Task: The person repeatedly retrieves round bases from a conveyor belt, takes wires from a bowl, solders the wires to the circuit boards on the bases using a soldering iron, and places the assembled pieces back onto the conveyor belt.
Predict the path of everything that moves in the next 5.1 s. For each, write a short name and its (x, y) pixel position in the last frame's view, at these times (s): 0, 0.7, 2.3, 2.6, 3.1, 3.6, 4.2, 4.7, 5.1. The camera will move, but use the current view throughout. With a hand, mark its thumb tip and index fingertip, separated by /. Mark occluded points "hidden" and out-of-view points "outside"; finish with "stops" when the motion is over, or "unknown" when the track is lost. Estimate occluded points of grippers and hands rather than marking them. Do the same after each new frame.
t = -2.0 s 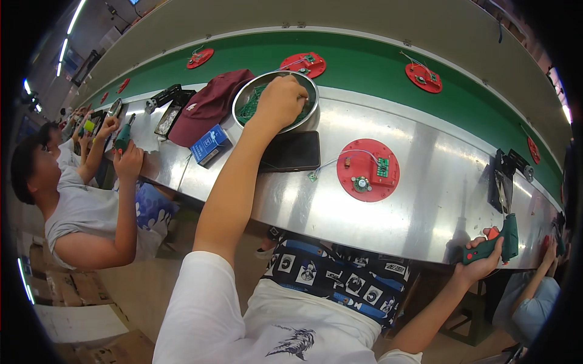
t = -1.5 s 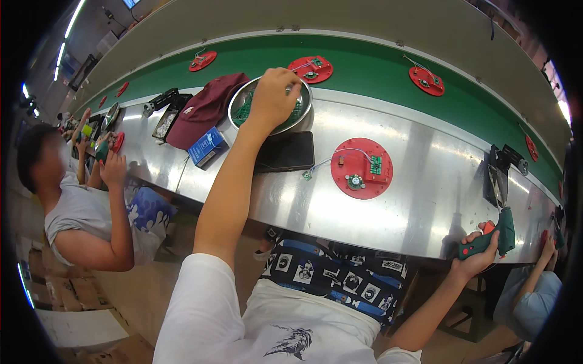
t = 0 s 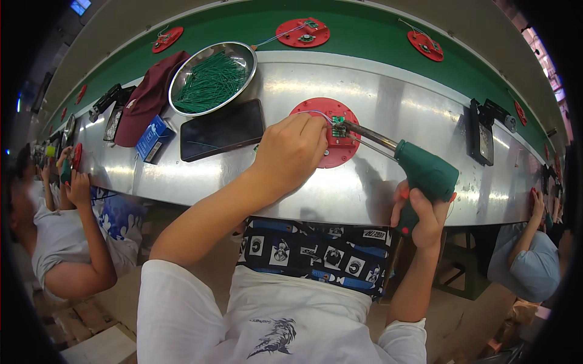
green soldering gun: (423, 171) (432, 181) (471, 181) (479, 185) (486, 196) (487, 198) (489, 194) (490, 188) (490, 189)
round red base with circuit board: (325, 133) (325, 133) (325, 133) (336, 132) (343, 3) stops
round red base with circuit board: (302, 33) (302, 33) (302, 33) (302, 33) (302, 33) (427, 54) (330, 128) stops
left hand: (323, 134)/(321, 130) (321, 137)/(324, 128) (320, 140)/(325, 130) (327, 132)/(332, 108) (369, 35)/(356, 25) (410, 36)/(407, 41) (240, 62)/(239, 57) (228, 60)/(226, 59) (214, 46)/(217, 42)
right hand: (413, 191)/(406, 174) (416, 200)/(414, 174) (459, 193)/(449, 173) (471, 188)/(458, 178) (478, 195)/(467, 184) (479, 194)/(467, 185) (482, 191)/(469, 182) stops

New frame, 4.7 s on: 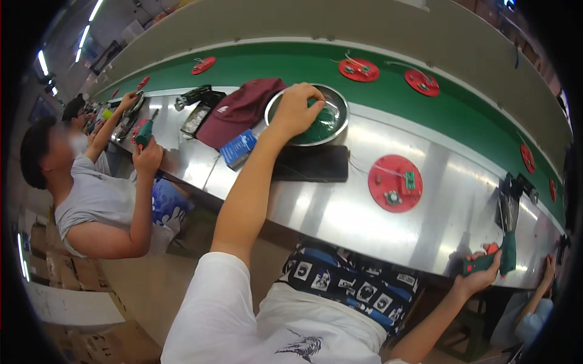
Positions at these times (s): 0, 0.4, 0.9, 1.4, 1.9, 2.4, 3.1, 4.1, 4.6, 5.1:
green soldering gun: (507, 252) (506, 253) (482, 249) (459, 246) (462, 241) (473, 236) (474, 237) (458, 245) (484, 243) (503, 243)
left hand: (321, 103)/(319, 101) (316, 89)/(319, 86) (390, 187)/(395, 181) (392, 190)/(392, 187) (394, 193)/(390, 191) unknown
right hand: (502, 253)/(493, 242) (499, 253)/(491, 244) (469, 258)/(473, 235) (443, 260)/(446, 237) (446, 256)/(448, 236) (460, 251)/(461, 228) (460, 250)/(464, 227) (441, 262)/(443, 240) (471, 255)/(472, 234) (492, 250)/(488, 238)

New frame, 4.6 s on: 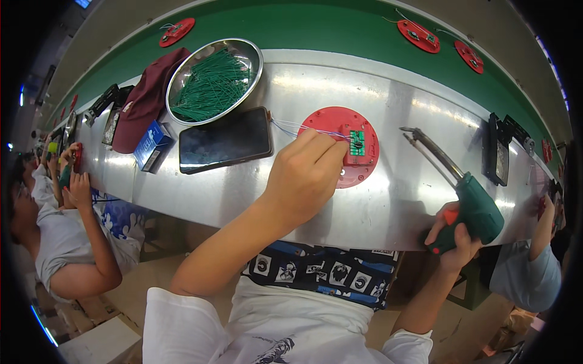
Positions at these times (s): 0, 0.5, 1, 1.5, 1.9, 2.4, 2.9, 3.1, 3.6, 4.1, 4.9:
green soldering gun: (476, 208) (500, 206) (504, 224) (502, 228) (505, 226) (506, 219) (506, 216) (506, 216) (511, 229) (440, 220) (453, 204)
round red base with circuit board: (339, 147) (339, 147) (381, 23) (407, 13) stops
round red base with circuit board: (418, 35) (418, 35) (418, 35) (458, 53) (429, 77) (340, 138) stops
left hand: (336, 162)/(344, 147) (339, 155)/(346, 146) (374, 43)/(386, 15) (450, 65)/(440, 47) (424, 74)/(417, 68) (251, 59)/(262, 52) (222, 58)/(223, 53) (223, 52)/(222, 47) (293, 85)/(297, 74) (335, 145)/(339, 140) (336, 147)/(333, 144)
right hand: (461, 225)/(459, 195) (487, 216)/(480, 198) (498, 225)/(490, 210) (497, 226)/(487, 211) (500, 225)/(491, 210) (503, 218)/(492, 204) (504, 215)/(494, 201) (503, 217)/(491, 202) (501, 233)/(495, 209) (417, 237)/(422, 207) (437, 226)/(432, 195)

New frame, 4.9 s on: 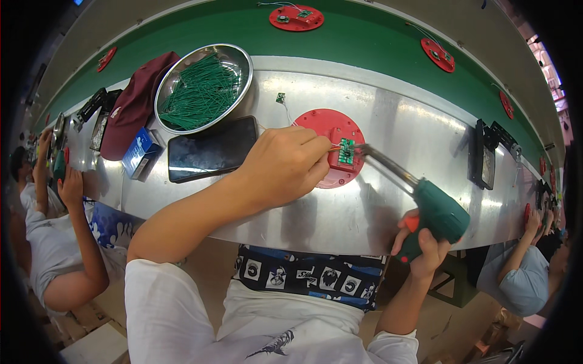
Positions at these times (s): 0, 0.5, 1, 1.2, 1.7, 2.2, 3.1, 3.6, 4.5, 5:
green soldering gun: (438, 210) (435, 219) (432, 217) (432, 213) (450, 212) (450, 163) (455, 216) (429, 226) (476, 222) (484, 232)
round red base with circuit board: (328, 148) (328, 148) (328, 148) (328, 148) (328, 148) (328, 148) (328, 148) (328, 148) (328, 148) (346, 149)
left hand: (324, 157)/(320, 154) (321, 154)/(324, 151) (322, 154)/(324, 150) (323, 154)/(325, 151) (325, 162)/(324, 155) (333, 162)/(329, 154) (318, 134)/(318, 129) (324, 160)/(326, 154) (321, 160)/(325, 154) (329, 162)/(357, 118)
right hand: (423, 232)/(418, 202) (417, 240)/(418, 208) (414, 238)/(415, 208) (417, 235)/(413, 208) (438, 231)/(431, 213) (459, 215)/(439, 206) (439, 227)/(436, 202) (409, 246)/(413, 212) (463, 233)/(453, 212) (474, 235)/(471, 218)

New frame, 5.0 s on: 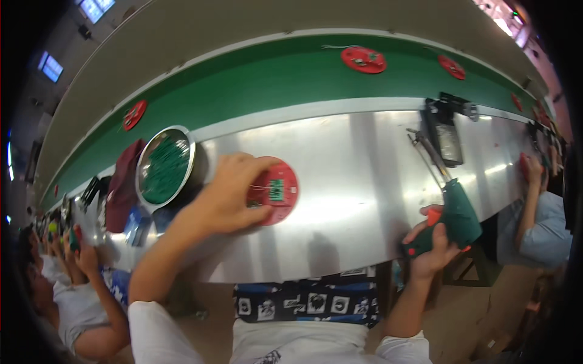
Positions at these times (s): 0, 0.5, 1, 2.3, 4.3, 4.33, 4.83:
green soldering gun: (458, 215) (469, 225) (474, 225) (471, 209) (364, 241) (364, 240) (373, 225)
round red base with circuit board: (268, 190) (236, 82) stops
round red base with circuit board: (363, 60) (378, 64) (374, 96) (258, 196) stops
left hand: (266, 203)/(277, 159) (373, 60)/(368, 48) (366, 86)/(361, 86) (176, 142)/(176, 134) (258, 204)/(259, 196) (257, 205)/(258, 197) (260, 201)/(262, 192)
right hand: (445, 223)/(439, 206) (461, 229)/(450, 213) (464, 225)/(450, 211) (464, 210)/(449, 199) (350, 261)/(348, 235) (349, 261)/(348, 234) (355, 251)/(350, 223)

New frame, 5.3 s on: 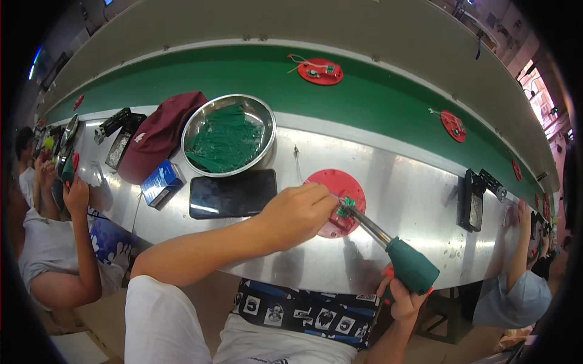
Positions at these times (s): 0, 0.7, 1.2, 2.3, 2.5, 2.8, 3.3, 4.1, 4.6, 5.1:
green soldering gun: (410, 265) (431, 261) (438, 259) (413, 269) (413, 268) (424, 261) (455, 255) (463, 260) (481, 271) (478, 271)
round red base with circuit board: (333, 203) (333, 203) (333, 203) (333, 203) (333, 203) (333, 203) (333, 203) (330, 202) (346, 116) (342, 96)
round red base with circuit board: (321, 72) (321, 72) (321, 72) (321, 72) (321, 72) (321, 72) (321, 72) (321, 72) (321, 72) (451, 118)
left hand: (327, 210)/(332, 202) (326, 211)/(332, 203) (335, 216)/(335, 208) (325, 211)/(326, 208) (326, 212)/(329, 209) (325, 210)/(328, 206) (327, 209)/(330, 206) (329, 203)/(333, 189) (367, 119)/(377, 92) (431, 108)/(422, 100)
right hand: (393, 279)/(396, 257) (415, 277)/(418, 248) (420, 274)/(423, 248) (392, 286)/(397, 261) (393, 286)/(397, 262) (408, 280)/(409, 252) (441, 266)/(441, 244) (452, 269)/(442, 252) (476, 273)/(468, 258) (473, 271)/(465, 257)

